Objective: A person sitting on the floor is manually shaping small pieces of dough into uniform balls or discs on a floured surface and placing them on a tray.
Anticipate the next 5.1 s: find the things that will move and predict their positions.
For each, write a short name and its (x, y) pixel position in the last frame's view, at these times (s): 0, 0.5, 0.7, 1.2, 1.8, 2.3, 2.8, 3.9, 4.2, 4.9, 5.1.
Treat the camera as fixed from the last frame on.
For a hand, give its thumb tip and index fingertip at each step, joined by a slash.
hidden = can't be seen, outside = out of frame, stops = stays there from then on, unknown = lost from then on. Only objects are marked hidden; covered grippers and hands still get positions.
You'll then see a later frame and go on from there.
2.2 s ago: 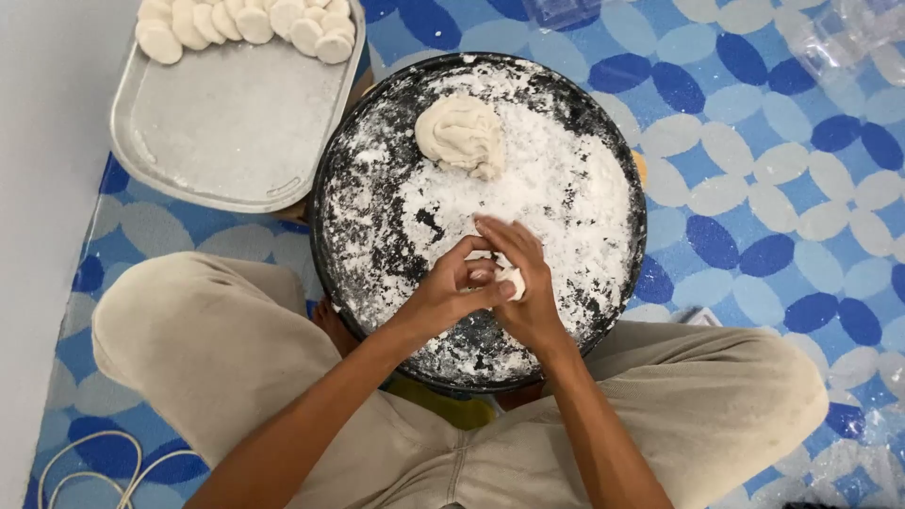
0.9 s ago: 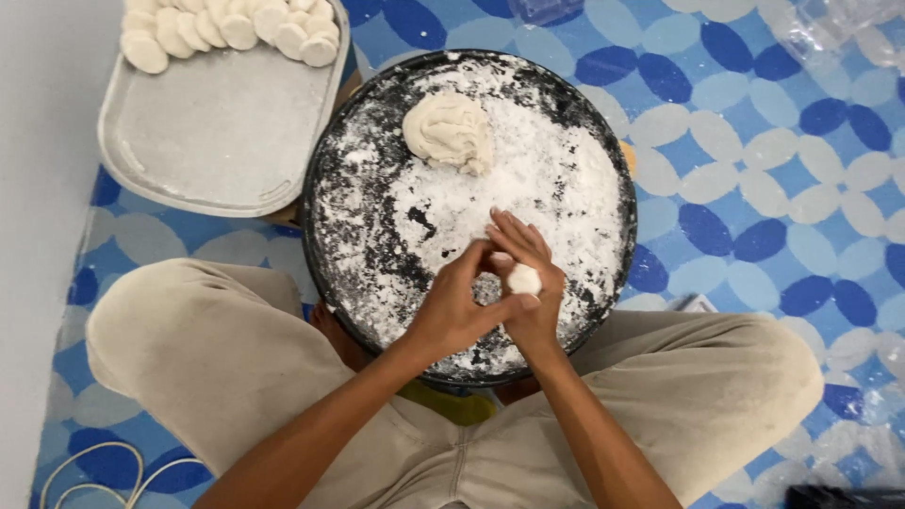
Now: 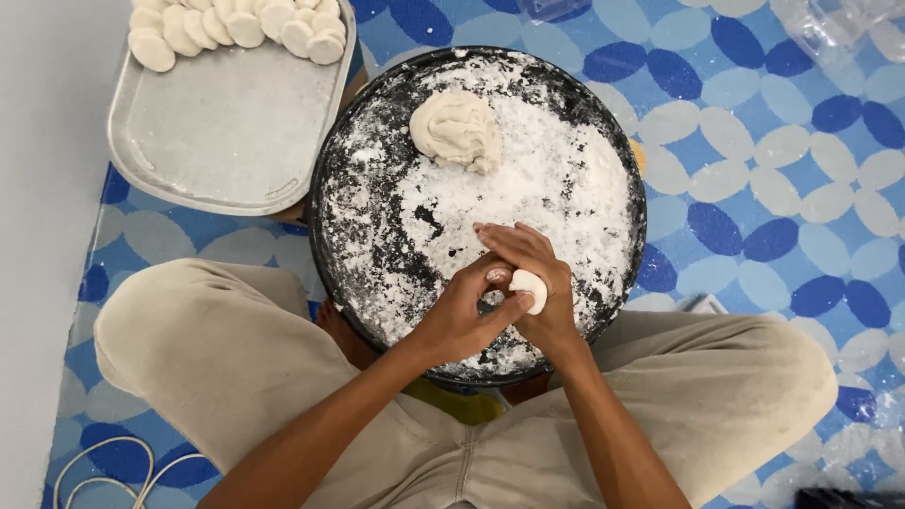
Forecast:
small white dough piece: (527, 291) (524, 281) (521, 291) (519, 282) (519, 292) (530, 281) (513, 291) (517, 282) (504, 295) (523, 294) (520, 294)
left hand: (524, 303)/(528, 287) (506, 298)/(515, 304) (501, 307)/(522, 306) (503, 275)/(516, 276) (512, 314)/(530, 298) (539, 306)/(524, 276) (512, 306)/(512, 301) (538, 305)/(523, 295) (505, 324)/(511, 298) (525, 313)/(530, 298) (531, 314)/(513, 315)
right hand: (481, 274)/(477, 237) (509, 298)/(520, 193) (497, 296)/(482, 222) (489, 281)/(489, 212) (479, 294)/(500, 194) (504, 255)/(477, 226) (479, 292)/(477, 222) (479, 267)/(503, 194) (482, 307)/(464, 241) (474, 277)/(480, 248) (474, 283)/(481, 249)

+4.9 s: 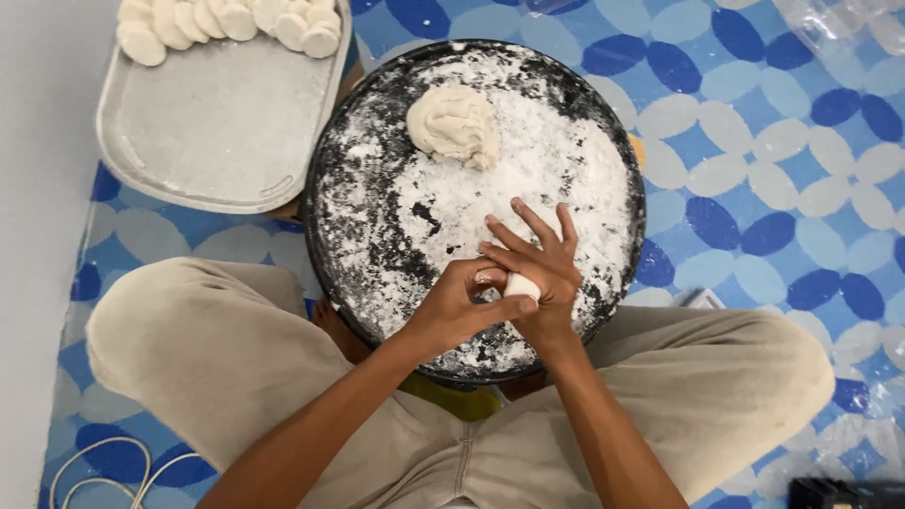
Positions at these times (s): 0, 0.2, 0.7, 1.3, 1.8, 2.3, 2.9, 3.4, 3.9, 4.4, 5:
small white dough piece: (520, 290) (518, 291) (524, 301) (510, 303) (510, 299) (517, 294) (512, 285) (500, 286) (480, 252) (493, 281) (494, 284)
left hand: (523, 310)/(528, 294) (529, 310)/(510, 311) (510, 324)/(517, 315) (508, 327)/(512, 319) (514, 324)/(519, 305) (523, 311)/(528, 292) (530, 310)/(528, 276) (509, 305)/(516, 285) (485, 271)/(498, 223) (501, 297)/(505, 234) (489, 276)/(504, 295)
right hand: (472, 273)/(478, 244) (472, 279)/(479, 245) (475, 294)/(476, 246) (470, 299)/(466, 242) (463, 286)/(478, 236) (486, 292)/(473, 230) (520, 315)/(519, 194) (483, 271)/(487, 207) (480, 272)/(473, 228) (474, 287)/(481, 201) (465, 286)/(473, 217)

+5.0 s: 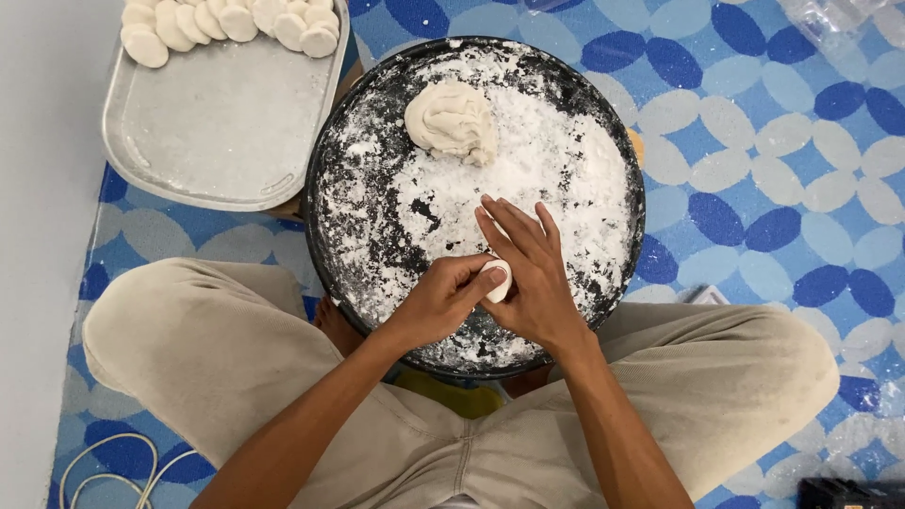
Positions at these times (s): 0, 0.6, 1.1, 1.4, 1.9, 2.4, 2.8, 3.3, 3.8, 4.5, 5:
small white dough piece: (496, 280) (496, 285) (494, 288) (499, 286) (499, 281) (504, 271) (518, 275) (512, 281) (514, 280) (511, 288) (502, 280)
left hand: (491, 272)/(506, 291) (500, 301)/(509, 302) (500, 276)/(502, 304) (508, 302)/(511, 304) (495, 279)/(504, 297) (499, 277)/(504, 284) (517, 282)/(528, 281) (513, 294)/(522, 286) (508, 299)/(516, 299) (500, 282)/(512, 277) (505, 290)/(517, 269)
right hand: (467, 282)/(474, 212) (465, 287)/(478, 210) (462, 290)/(473, 215) (475, 294)/(472, 226) (464, 283)/(476, 214) (468, 273)/(497, 193) (482, 265)/(505, 202) (464, 282)/(488, 218) (484, 286)/(489, 216) (465, 280)/(470, 232) (470, 290)/(493, 204)

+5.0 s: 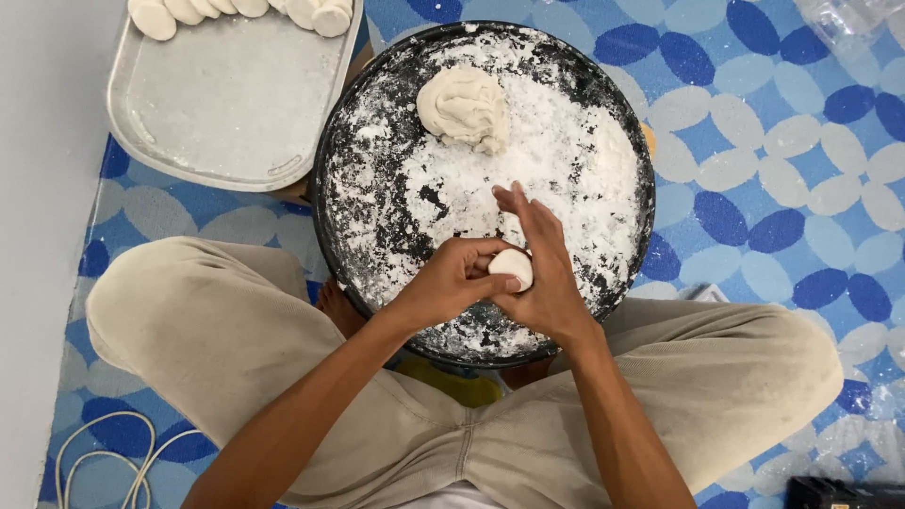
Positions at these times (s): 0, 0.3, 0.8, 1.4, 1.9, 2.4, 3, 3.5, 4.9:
left hand: (512, 280)/(524, 259) (500, 270)/(521, 262) (518, 289)/(523, 267) (513, 281)/(518, 273) (498, 255)/(515, 272) (504, 286)/(521, 257) (503, 281)/(513, 271) (504, 261)/(515, 252) (512, 271)/(522, 251)
right hand: (477, 279)/(505, 192) (464, 288)/(494, 196) (475, 285)/(511, 181) (469, 273)/(498, 191) (464, 274)/(490, 199) (465, 286)/(489, 201) (456, 296)/(485, 201) (457, 277)/(482, 208) (474, 260)/(493, 214)

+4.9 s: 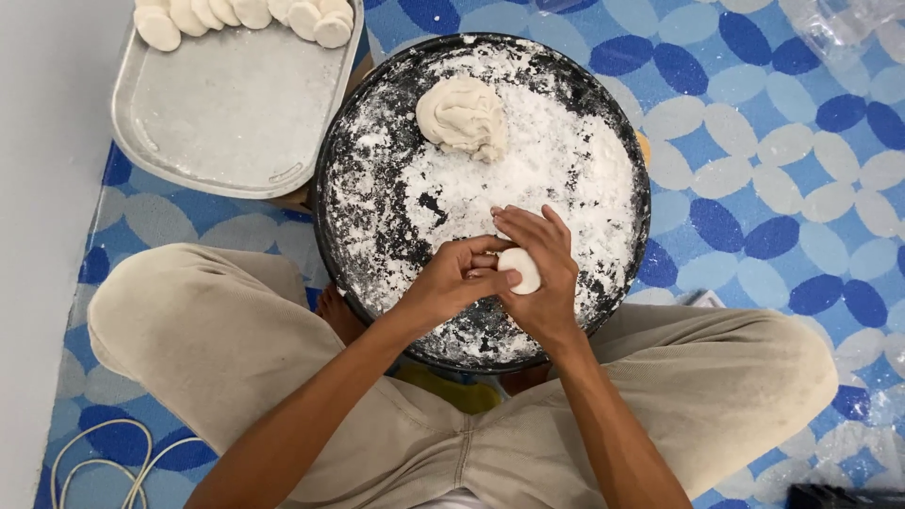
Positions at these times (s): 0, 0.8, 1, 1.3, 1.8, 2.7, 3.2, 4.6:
small white dough piece: (518, 270) (488, 240) (494, 242) (494, 242) (479, 251) (486, 253) (484, 259) (500, 236)
left hand: (511, 276)/(521, 256) (494, 255)/(497, 231) (492, 254)/(500, 219) (495, 246)/(516, 235) (480, 225)/(512, 235) (478, 228)/(512, 235) (478, 229)/(506, 245) (499, 242)/(505, 215)
right hand: (474, 265)/(493, 219) (498, 270)/(495, 220) (503, 248)/(500, 231) (508, 246)/(502, 243) (506, 253)/(515, 206) (498, 255)/(501, 209) (511, 247)/(500, 222) (512, 243)/(509, 228)

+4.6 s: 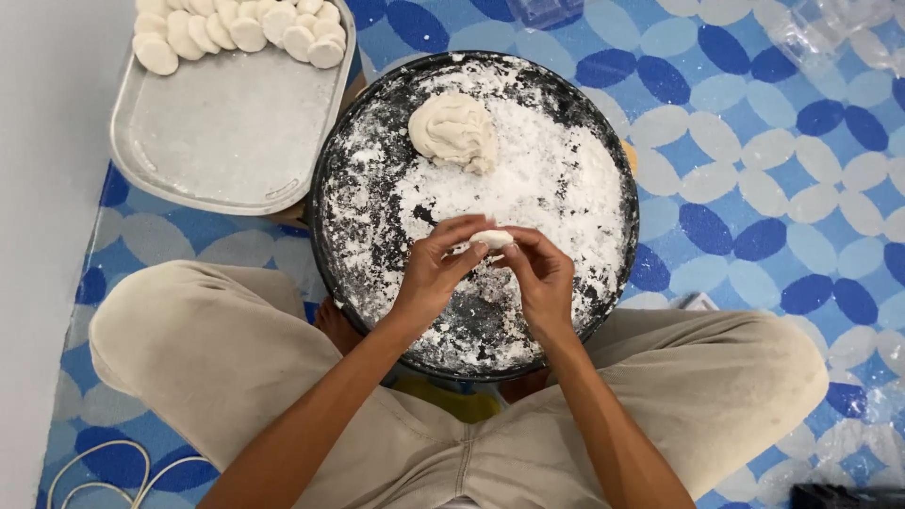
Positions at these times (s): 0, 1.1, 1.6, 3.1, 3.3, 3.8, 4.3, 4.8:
small white dough piece: (491, 239) (498, 252) (488, 245) (549, 227) (548, 229) (541, 229) (488, 244) (507, 277)
left hand: (489, 244)/(495, 218) (492, 256)/(495, 247) (480, 251)/(479, 237) (480, 244)/(491, 233) (476, 240)/(487, 229) (472, 240)/(484, 230) (482, 240)/(496, 237) (494, 279)/(506, 276)
right hand: (503, 246)/(499, 231) (507, 247)/(505, 244) (498, 249)/(500, 227) (554, 230)/(552, 218) (549, 241)/(555, 226) (540, 229)/(543, 218) (476, 262)/(513, 197) (470, 276)/(481, 212)

